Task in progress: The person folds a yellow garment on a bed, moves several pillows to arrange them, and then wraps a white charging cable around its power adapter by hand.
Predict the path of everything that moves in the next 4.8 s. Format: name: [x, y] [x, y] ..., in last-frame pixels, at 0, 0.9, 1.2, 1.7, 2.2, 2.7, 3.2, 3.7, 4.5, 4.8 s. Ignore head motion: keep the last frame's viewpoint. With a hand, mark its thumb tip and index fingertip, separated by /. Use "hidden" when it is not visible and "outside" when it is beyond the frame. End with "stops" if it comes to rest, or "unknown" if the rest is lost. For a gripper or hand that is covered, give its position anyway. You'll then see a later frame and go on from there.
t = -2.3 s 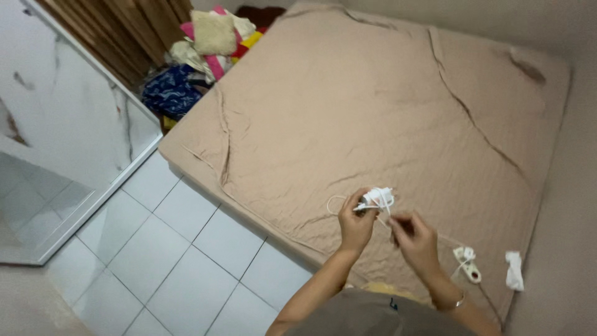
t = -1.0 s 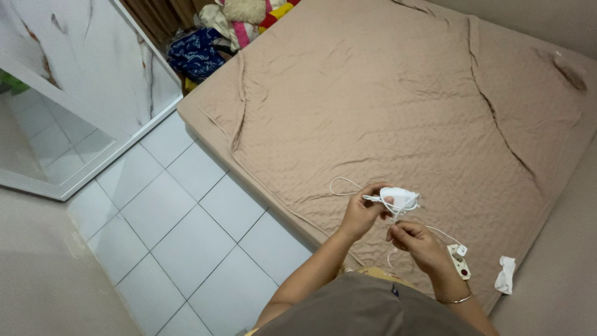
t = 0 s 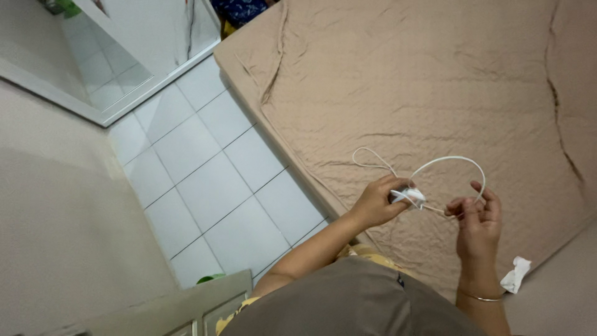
white power adapter with charging cable: [412, 197] [367, 139] [346, 154] [374, 151] [398, 149] [386, 177] [397, 150] [384, 153] [389, 138] [397, 155]
left hand: [409, 204]/[411, 186] [349, 133]/[357, 127] [337, 133]/[344, 136] [366, 146]/[373, 137] [383, 138]/[387, 138] [386, 157]/[390, 161] [394, 145]/[394, 142] [369, 135]/[378, 136] [381, 143]/[375, 135] [380, 152]/[390, 142]
right hand: [467, 199]/[471, 187] [398, 183]/[393, 180] [365, 162]/[366, 166] [389, 157]/[390, 158] [397, 178]/[393, 180] [396, 185]/[395, 181] [404, 155]/[410, 152] [384, 181]/[381, 183] [386, 171]/[391, 162] [389, 183]/[389, 181]

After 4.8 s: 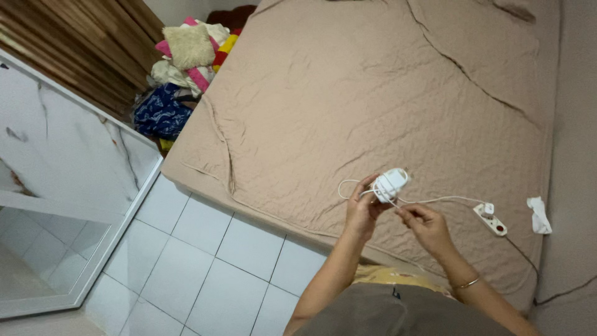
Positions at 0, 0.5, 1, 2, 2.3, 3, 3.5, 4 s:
white power adapter with charging cable: [390, 185] [396, 202] [414, 227] [393, 193] [390, 196] [399, 205] [409, 207] [409, 203]
left hand: [375, 190]/[377, 176] [378, 201]/[388, 188] [402, 217]/[412, 201] [380, 204]/[380, 185] [382, 205]/[382, 186] [392, 212]/[394, 195] [401, 219]/[402, 195] [403, 214]/[405, 192]
right hand: [401, 213]/[398, 211] [413, 217]/[411, 212] [413, 204]/[411, 200] [416, 215]/[415, 204] [413, 211]/[410, 203] [419, 199]/[422, 194] [432, 204]/[433, 195] [431, 202]/[428, 193]

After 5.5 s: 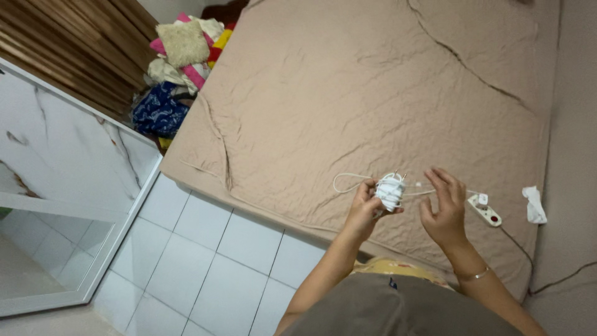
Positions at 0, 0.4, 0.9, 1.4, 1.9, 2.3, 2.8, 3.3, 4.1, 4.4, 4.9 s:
white power adapter with charging cable: [390, 191] [408, 192] [396, 204] [382, 199] [379, 199] [383, 206] [382, 200] [385, 195] [381, 184] [383, 178] [394, 180]
left hand: [380, 201]/[382, 181] [401, 202]/[400, 180] [391, 215]/[394, 189] [377, 214]/[381, 185] [374, 208]/[376, 186] [377, 215]/[384, 191] [370, 213]/[377, 188] [378, 208]/[382, 192] [375, 197]/[374, 179] [374, 193]/[376, 175] [380, 186]/[400, 179]
right hand: [426, 198]/[426, 173] [443, 195]/[443, 174] [411, 199]/[409, 190] [406, 192]/[405, 185] [407, 195]/[405, 187] [405, 200]/[399, 191] [432, 192]/[432, 177] [400, 205]/[404, 179] [434, 187]/[443, 165] [468, 194]/[468, 181] [451, 207]/[449, 187]

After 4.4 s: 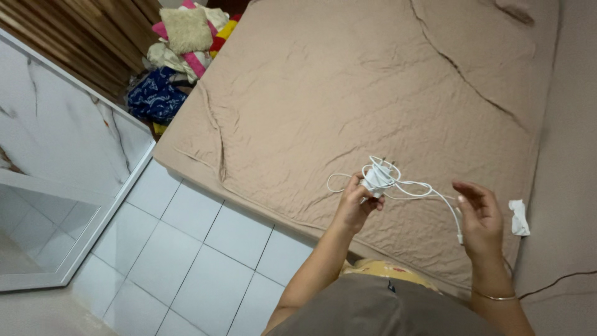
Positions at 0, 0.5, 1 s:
white power adapter with charging cable: [378, 178] [389, 181] [331, 194]
left hand: [368, 193]/[371, 175] [374, 186]/[394, 180] [322, 199]/[325, 189]
right hand: [459, 199]/[461, 186] [441, 211]/[441, 192] [344, 200]/[342, 180]

